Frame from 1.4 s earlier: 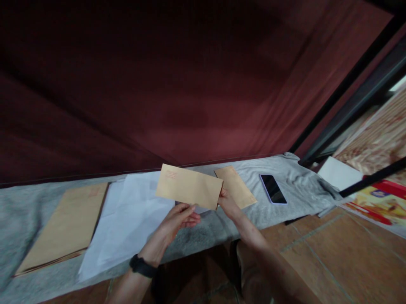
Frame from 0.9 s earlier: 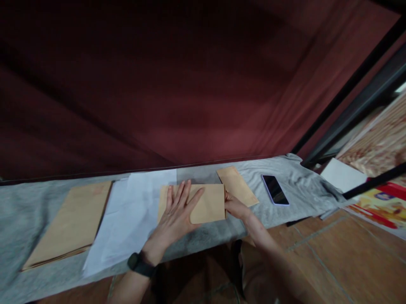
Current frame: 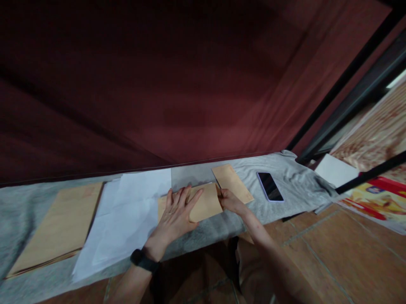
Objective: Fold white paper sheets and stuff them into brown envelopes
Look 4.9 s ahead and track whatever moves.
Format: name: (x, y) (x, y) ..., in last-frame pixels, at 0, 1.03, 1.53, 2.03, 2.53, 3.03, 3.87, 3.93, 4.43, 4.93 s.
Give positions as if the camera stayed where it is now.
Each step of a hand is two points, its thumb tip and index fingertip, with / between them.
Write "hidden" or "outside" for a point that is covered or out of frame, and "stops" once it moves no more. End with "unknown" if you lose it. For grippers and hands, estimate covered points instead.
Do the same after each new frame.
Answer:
brown envelope: (190, 204) (199, 213) (202, 225) (184, 211) (160, 203) (158, 203) (159, 201) (161, 201) (170, 203) (179, 208)
small folded white paper: (198, 194) (198, 194) (198, 194) (198, 194) (201, 198) (209, 184) (205, 189) (205, 189) (203, 195) hidden
left hand: (195, 220)/(200, 192) (199, 226)/(211, 201) (206, 239)/(218, 210) (183, 222)/(194, 195) (162, 215)/(166, 187) (160, 215)/(163, 187) (163, 211)/(165, 184) (165, 211)/(167, 184) (177, 217)/(179, 186) (189, 221)/(192, 189)
right hand: (210, 203)/(207, 201) (220, 220)/(217, 217) unknown

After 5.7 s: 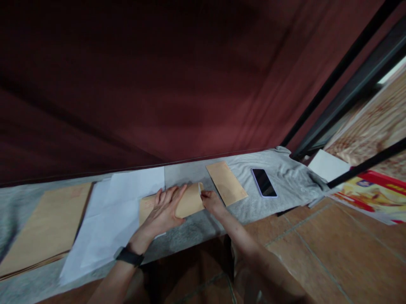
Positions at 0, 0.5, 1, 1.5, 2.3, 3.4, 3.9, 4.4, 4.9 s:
brown envelope: (171, 204) (171, 202) (184, 179) (178, 183) (192, 189) (195, 192) stops
left hand: (182, 216)/(184, 186) (182, 211)/(186, 186) (185, 197)/(171, 187) unknown
right hand: (196, 198)/(197, 201) (199, 196)/(199, 193) (204, 192)/(204, 189) (201, 192)/(200, 191) (206, 200)/(206, 193) (194, 217)/(195, 202) (202, 220)/(196, 209) (203, 211)/(199, 209) (195, 228)/(196, 207)

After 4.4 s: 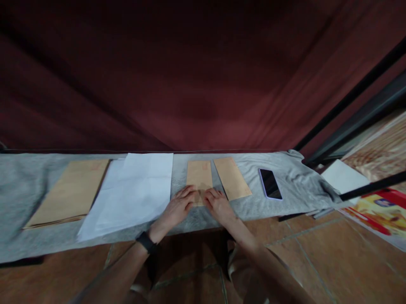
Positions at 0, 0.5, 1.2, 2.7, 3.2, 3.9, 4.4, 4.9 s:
brown envelope: (199, 182) (198, 183) (198, 183) (198, 185) (198, 185) (201, 184) (231, 175) (230, 174)
left hand: (190, 204)/(197, 193) (188, 202)/(187, 194) (189, 202)/(185, 193) (193, 187)/(197, 184) (202, 173)/(203, 166) (193, 188)/(187, 178) (206, 194)/(206, 188) (249, 231)/(256, 218)
right hand: (205, 201)/(201, 198) (195, 216)/(198, 196) (197, 210)/(205, 193) (196, 206)/(198, 192) (195, 206)/(199, 191) (215, 189)/(215, 189) (246, 179)/(243, 177) (247, 179)/(244, 176)

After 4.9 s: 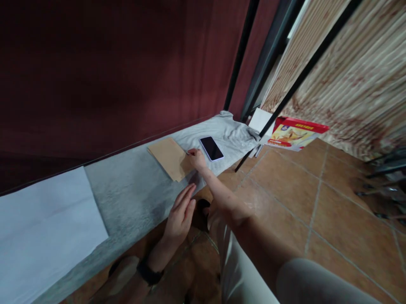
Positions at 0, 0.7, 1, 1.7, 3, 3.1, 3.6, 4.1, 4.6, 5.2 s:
white paper sheet: (41, 232) (41, 232) (41, 232) (41, 232) (43, 242) (41, 241) outside (58, 227) (90, 180) (131, 199)
left hand: (195, 202)/(199, 187) (207, 225)/(210, 224) (214, 208)/(216, 206) (199, 249)/(196, 255) (22, 256)/outside (13, 260)/outside outside (10, 245)/(23, 224) (57, 196)/(62, 191) (105, 235)/(126, 213)
right hand: (191, 156)/(187, 154) (185, 156)/(182, 152) (167, 163)/(163, 158) (175, 159)/(169, 154) (107, 226)/(96, 226) (105, 228)/(93, 227) (89, 221)/(88, 215) (102, 189)/(99, 192) (134, 165)/(135, 162) (165, 197)/(147, 195)

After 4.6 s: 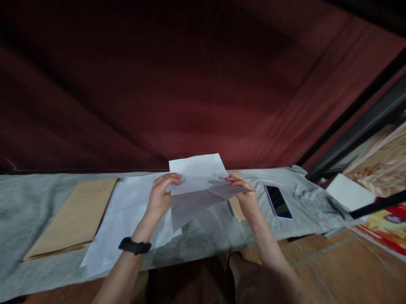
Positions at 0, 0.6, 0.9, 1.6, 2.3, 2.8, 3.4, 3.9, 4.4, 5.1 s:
white paper sheet: (202, 188) (202, 212) (201, 209) (202, 202) (197, 210) (199, 218) (198, 218) (199, 218) (198, 202) (198, 203)
left hand: (177, 188)/(180, 186) (175, 232)/(194, 223) (169, 230)/(193, 220) (177, 213)/(180, 206) (166, 215)/(174, 205) (189, 217)/(195, 207) (196, 198)/(195, 188) (175, 243)/(182, 229) (176, 202)/(173, 208) (177, 208)/(175, 213)
right hand: (230, 191)/(230, 189) (224, 226)/(212, 215) (228, 235)/(213, 227) (228, 216)/(222, 214) (230, 234)/(214, 228) (232, 235)/(216, 232) (222, 240)/(215, 237) (220, 222)/(229, 233) (216, 198)/(215, 201) (218, 199)/(220, 199)

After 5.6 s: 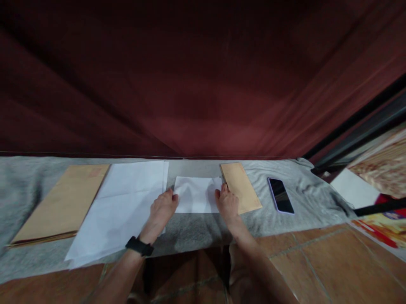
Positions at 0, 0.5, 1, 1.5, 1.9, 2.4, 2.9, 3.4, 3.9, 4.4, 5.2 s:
left hand: (175, 196)/(173, 198) (176, 196)/(173, 195) (182, 197)/(185, 186) (195, 196)/(192, 184) (191, 196)/(188, 183) (190, 197)/(185, 184) (204, 197)/(204, 186) (196, 197)/(193, 185) (198, 203)/(199, 191) (196, 203)/(201, 190) (196, 197)/(190, 184)
right hand: (219, 191)/(222, 188) (205, 194)/(206, 182) (198, 200)/(202, 187) (206, 197)/(208, 185) (208, 191)/(211, 180) (206, 191)/(211, 180) (209, 192)/(215, 181) (210, 191)/(215, 181) (204, 193)/(205, 182) (207, 191)/(209, 181) (208, 189)/(212, 179)

